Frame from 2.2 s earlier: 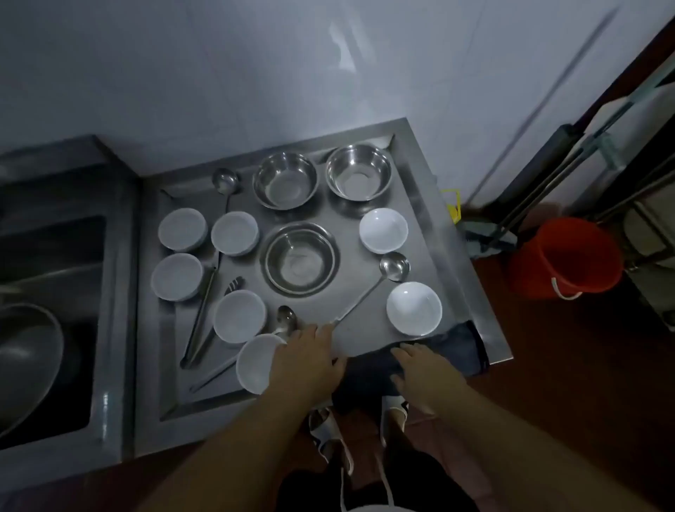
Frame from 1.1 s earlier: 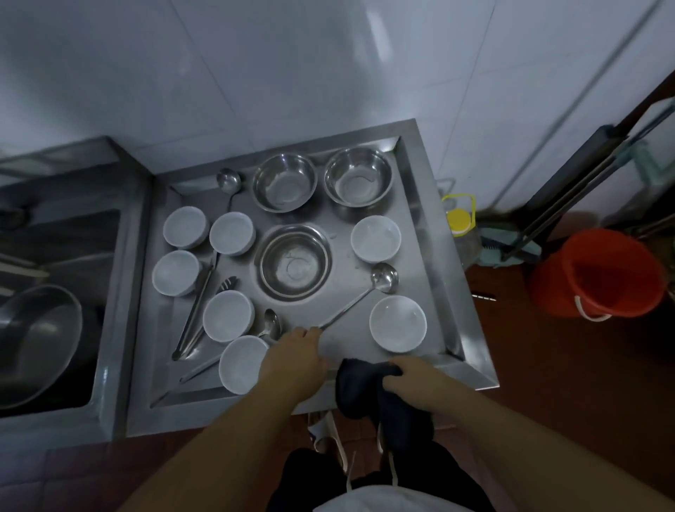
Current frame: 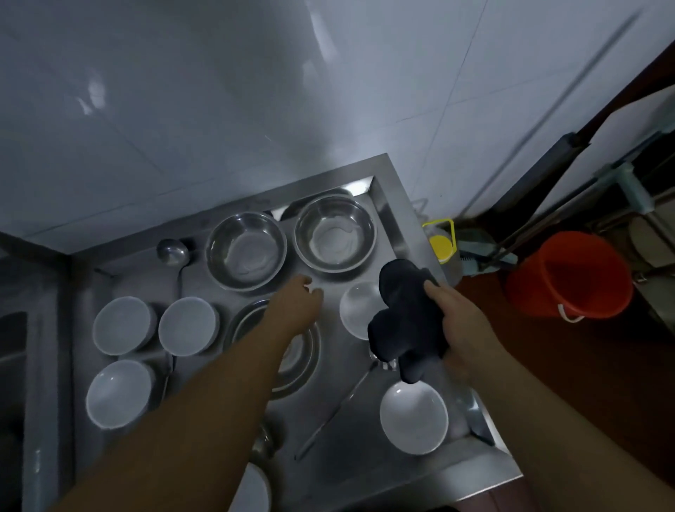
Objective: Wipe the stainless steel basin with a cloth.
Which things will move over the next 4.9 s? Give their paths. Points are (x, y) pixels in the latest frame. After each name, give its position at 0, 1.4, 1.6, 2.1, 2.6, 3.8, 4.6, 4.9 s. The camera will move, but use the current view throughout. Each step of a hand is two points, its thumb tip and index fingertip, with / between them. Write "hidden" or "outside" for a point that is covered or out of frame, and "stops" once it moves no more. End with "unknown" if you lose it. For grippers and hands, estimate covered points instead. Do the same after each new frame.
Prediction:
dark cloth with purple underside: (407, 319) (413, 375) (413, 447) (261, 464) outside outside outside (193, 423)
stainless steel basin: (334, 234) (318, 334) (340, 401) (205, 461) outside (221, 436) (158, 408) (150, 450)
left hand: (319, 290)/(309, 281) (292, 375)/(310, 361) (308, 492)/(328, 422) outside outside outside outside/(106, 458) outside
right hand: (423, 282)/(409, 286) (402, 339)/(385, 320) (348, 469)/(341, 438) (227, 444)/(204, 372) outside outside outside (171, 410)/(169, 359)

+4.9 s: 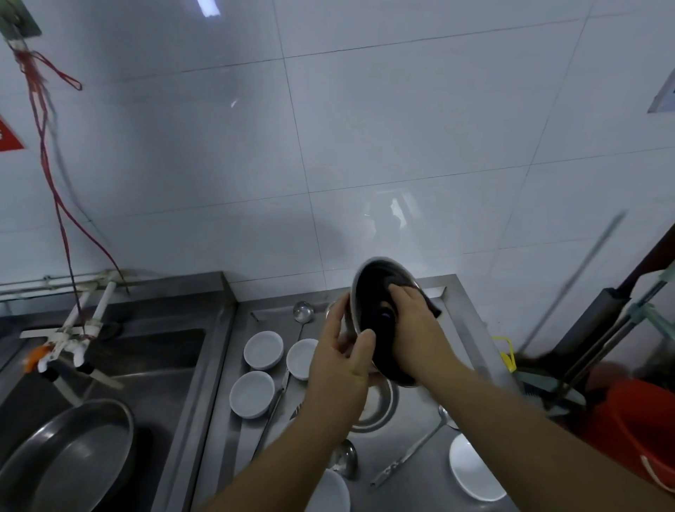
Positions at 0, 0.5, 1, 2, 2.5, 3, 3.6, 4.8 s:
dark cloth with purple underside: (386, 322) (438, 346) (444, 361) (398, 314) (445, 323) (391, 354) (396, 332) (402, 405)
stainless steel basin: (384, 311) (410, 323) (406, 306) (391, 358) (402, 326) (383, 284) (377, 328) (349, 341)
left hand: (370, 333)/(355, 293) (390, 372)/(390, 305) (351, 329)/(376, 332) (381, 315)/(399, 310) (376, 305)/(395, 294) (375, 283)/(386, 265) (373, 310)/(395, 297) (375, 386)/(397, 377)
right hand: (386, 307)/(381, 295) (460, 272)/(407, 299) (451, 290)/(421, 298) (391, 339)/(380, 304) (446, 276)/(433, 280) (404, 313)/(373, 316) (390, 293)/(383, 273) (392, 341)/(382, 350)

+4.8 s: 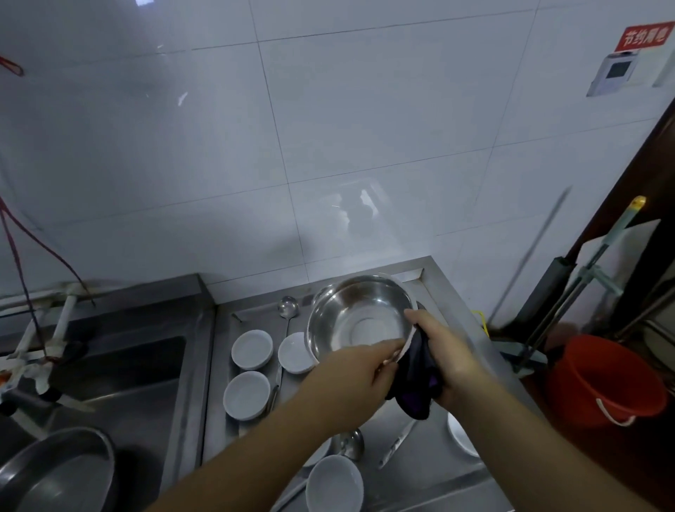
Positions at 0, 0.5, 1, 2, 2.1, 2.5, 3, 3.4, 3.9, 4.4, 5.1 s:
dark cloth with purple underside: (416, 375) (435, 391) (472, 368) (451, 314) (448, 314) (447, 317) (437, 316) (425, 320) (389, 307) (297, 340) (340, 351)
stainless steel basin: (361, 320) (382, 330) (418, 325) (417, 291) stops
stainless steel basin: (335, 304) (335, 304) (335, 304) (335, 304) (335, 304) (335, 304) (341, 307) (343, 305) (345, 316) (321, 321) (328, 303)
left hand: (394, 358)/(411, 348) (325, 325)/(333, 325) (375, 332)/(379, 327) (390, 309)/(390, 302) (391, 309)/(392, 301) (390, 310)/(392, 307) (345, 329)/(349, 333) (341, 322)/(343, 321) (328, 324)/(335, 326) (288, 352)/(299, 335) (311, 350)/(311, 318)
right hand: (401, 315)/(389, 327) (426, 331)/(412, 330) (461, 326)/(464, 325) (445, 295)/(447, 292) (442, 295)/(444, 293) (439, 298)/(445, 297) (429, 306)/(434, 299) (414, 311)/(423, 299) (383, 284)/(383, 286) (289, 346)/(281, 319) (343, 313)/(343, 313)

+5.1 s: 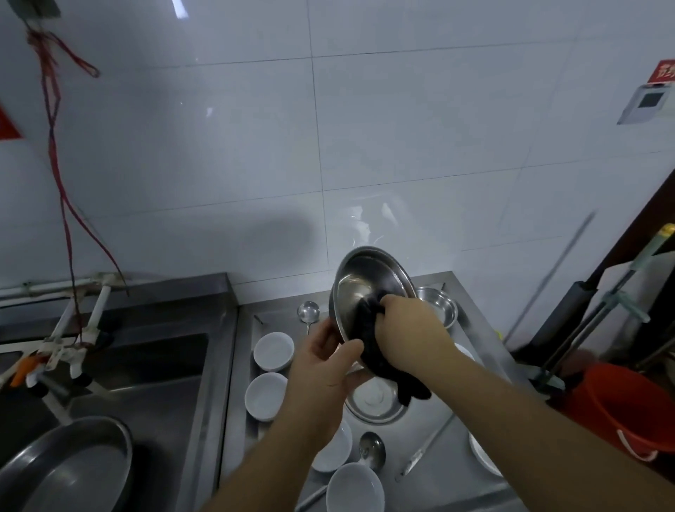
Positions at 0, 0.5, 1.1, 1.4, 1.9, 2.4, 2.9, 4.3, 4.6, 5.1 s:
dark cloth with purple underside: (380, 353) (378, 359) (376, 359) (364, 309) (388, 328) (400, 358) (457, 338) (364, 323) (406, 323) (397, 348)
stainless steel basin: (372, 304) (398, 315) (389, 293) (408, 314) (379, 305) (390, 300) (404, 314) (365, 368) (375, 355) (360, 307)
left hand: (360, 347)/(359, 316) (370, 363)/(375, 340) (358, 322)/(364, 307) (378, 345)/(384, 341) (360, 341)/(364, 318) (385, 356)/(381, 305) (383, 367)/(380, 298) (355, 328)/(375, 319) (353, 333)/(377, 325) (340, 301)/(359, 278)
right hand: (385, 316)/(383, 316) (365, 320)/(358, 309) (356, 313)/(346, 311) (363, 289)/(358, 270) (392, 312)/(391, 296) (389, 321)/(372, 319) (443, 266)/(414, 284) (370, 343)/(352, 314) (395, 286)/(380, 281) (393, 317)/(378, 316)

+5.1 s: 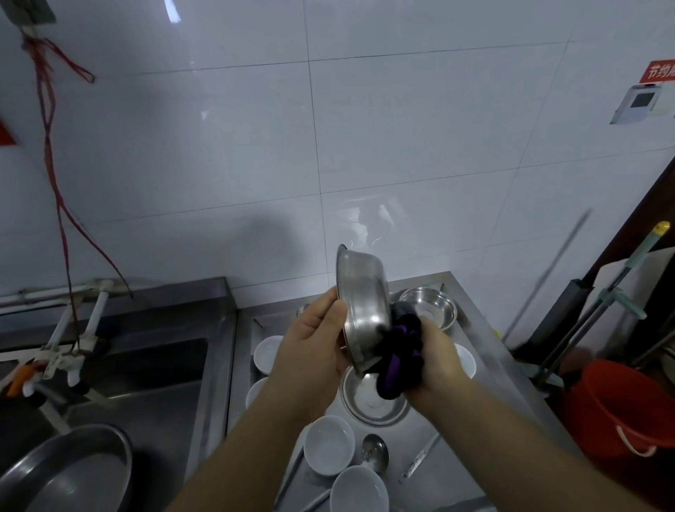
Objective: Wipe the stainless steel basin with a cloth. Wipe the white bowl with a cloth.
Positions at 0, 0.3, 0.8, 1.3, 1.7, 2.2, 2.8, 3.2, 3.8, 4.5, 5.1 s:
dark cloth with purple underside: (400, 350) (388, 356) (428, 355) (424, 370) (431, 391) (463, 397) (514, 351) (504, 329) (466, 321) (475, 330) (502, 367)
stainless steel basin: (363, 309) (363, 290) (388, 325) (377, 337) (379, 338) (409, 346) (461, 323) (456, 311) (430, 304) (426, 308) (426, 308)
left hand: (342, 304)/(361, 281) (374, 310)/(390, 310) (398, 354)/(416, 358) (394, 375)/(402, 386) (403, 383)/(414, 357) (363, 350)/(372, 357) (430, 333)/(433, 333) (428, 319)/(424, 315) (402, 307)/(403, 304) (405, 324)/(402, 321) (437, 370)/(432, 366)
right hand: (395, 319)/(380, 318) (386, 326)/(369, 325) (418, 310)/(398, 313) (422, 317)/(411, 331) (417, 345)/(412, 345) (449, 356)/(452, 358) (503, 326)/(505, 321) (493, 312)/(494, 306) (460, 304)/(463, 301) (467, 314)/(474, 316) (493, 347)/(499, 346)

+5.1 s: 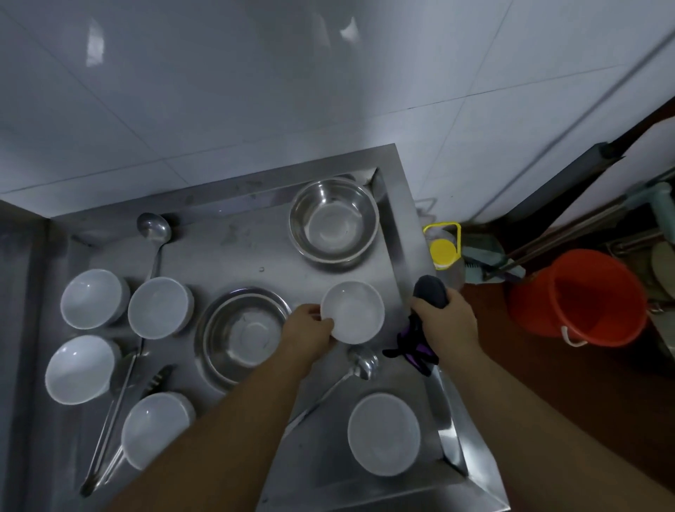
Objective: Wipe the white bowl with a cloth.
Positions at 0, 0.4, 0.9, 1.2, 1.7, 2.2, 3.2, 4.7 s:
dark cloth with purple underside: (418, 333) (392, 340) (181, 426) outside outside outside hidden outside
white bowl: (352, 312) (319, 299) (211, 330) (88, 419) outside outside outside outside
left hand: (327, 325)/(326, 313) (295, 336)/(296, 324) (184, 427)/(204, 373) outside/(60, 449) unknown
right hand: (413, 299)/(425, 297) (390, 302)/(397, 281) (173, 432)/(159, 362) outside outside outside unknown

